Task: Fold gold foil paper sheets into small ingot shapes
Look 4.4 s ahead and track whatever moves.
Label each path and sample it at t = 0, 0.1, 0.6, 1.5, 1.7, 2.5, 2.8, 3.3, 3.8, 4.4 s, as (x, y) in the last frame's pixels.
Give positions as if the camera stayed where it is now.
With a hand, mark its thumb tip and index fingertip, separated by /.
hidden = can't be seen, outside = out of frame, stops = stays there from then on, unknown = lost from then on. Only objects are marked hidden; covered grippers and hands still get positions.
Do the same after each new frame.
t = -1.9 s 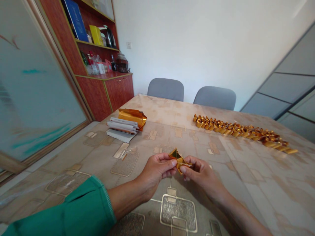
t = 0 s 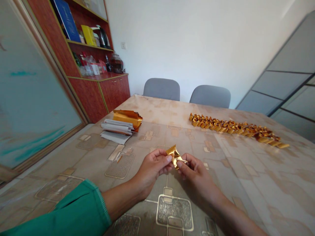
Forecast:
folded gold foil paper piece: (176, 157) (176, 156) (173, 157) (172, 155) (172, 155) (186, 157) (185, 157) (173, 153) (174, 155) (172, 156)
left hand: (175, 157)/(169, 156) (173, 154)/(170, 156) (175, 159)/(168, 158) (171, 157)/(166, 157) (172, 157)/(166, 156) (182, 174)/(180, 170) (182, 167)/(180, 165) (172, 158)/(169, 156) (176, 161)/(171, 157) (175, 157)/(175, 157)
right hand: (177, 161)/(181, 170) (178, 160)/(182, 169) (176, 163)/(179, 170) (176, 164)/(177, 173) (173, 166)/(176, 173) (187, 153)/(187, 157) (185, 155)/(183, 158) (183, 157)/(181, 158) (180, 161)/(177, 155) (181, 164)/(174, 155)

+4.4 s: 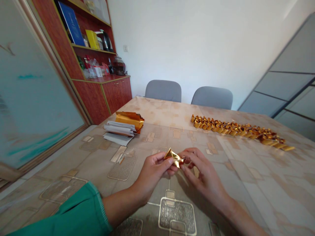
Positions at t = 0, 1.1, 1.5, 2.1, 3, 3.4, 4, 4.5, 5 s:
folded gold foil paper piece: (174, 158) (177, 164) (176, 166) (176, 160) stops
left hand: (177, 160)/(177, 159) (175, 156)/(172, 159) (175, 159)/(171, 161) (176, 158)/(174, 160) (180, 163)/(182, 161) (181, 164)/(184, 163) (179, 162)/(176, 162) stops
right hand: (183, 166)/(176, 157) (181, 171)/(178, 176) (178, 176)/(172, 180) (180, 172)/(179, 175) (183, 162)/(184, 173) (183, 162)/(184, 174) (185, 161)/(186, 163) (179, 165)/(182, 171) (180, 165)/(183, 171)

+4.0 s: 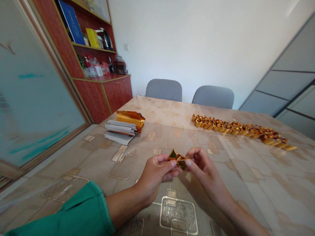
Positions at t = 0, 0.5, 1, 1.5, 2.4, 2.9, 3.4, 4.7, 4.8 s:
right hand: (187, 160)/(187, 163) (180, 164)/(183, 170) (181, 165)/(185, 171) (185, 165)/(188, 170) (184, 166)/(187, 173) (184, 162)/(188, 170) (185, 161)/(187, 167) (182, 162)/(184, 168) (182, 163)/(184, 169)

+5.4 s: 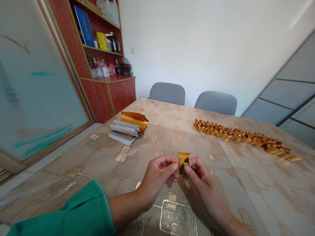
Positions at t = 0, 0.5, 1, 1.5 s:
folded gold foil paper piece: (184, 163) (185, 165) (185, 169) (185, 177)
left hand: (181, 165)/(178, 166) (183, 167)/(178, 167) (183, 166)/(182, 169) (183, 171)/(183, 172)
right hand: (185, 165)/(188, 171) (184, 170)/(184, 176) (196, 161)/(185, 165) (190, 168)/(187, 175)

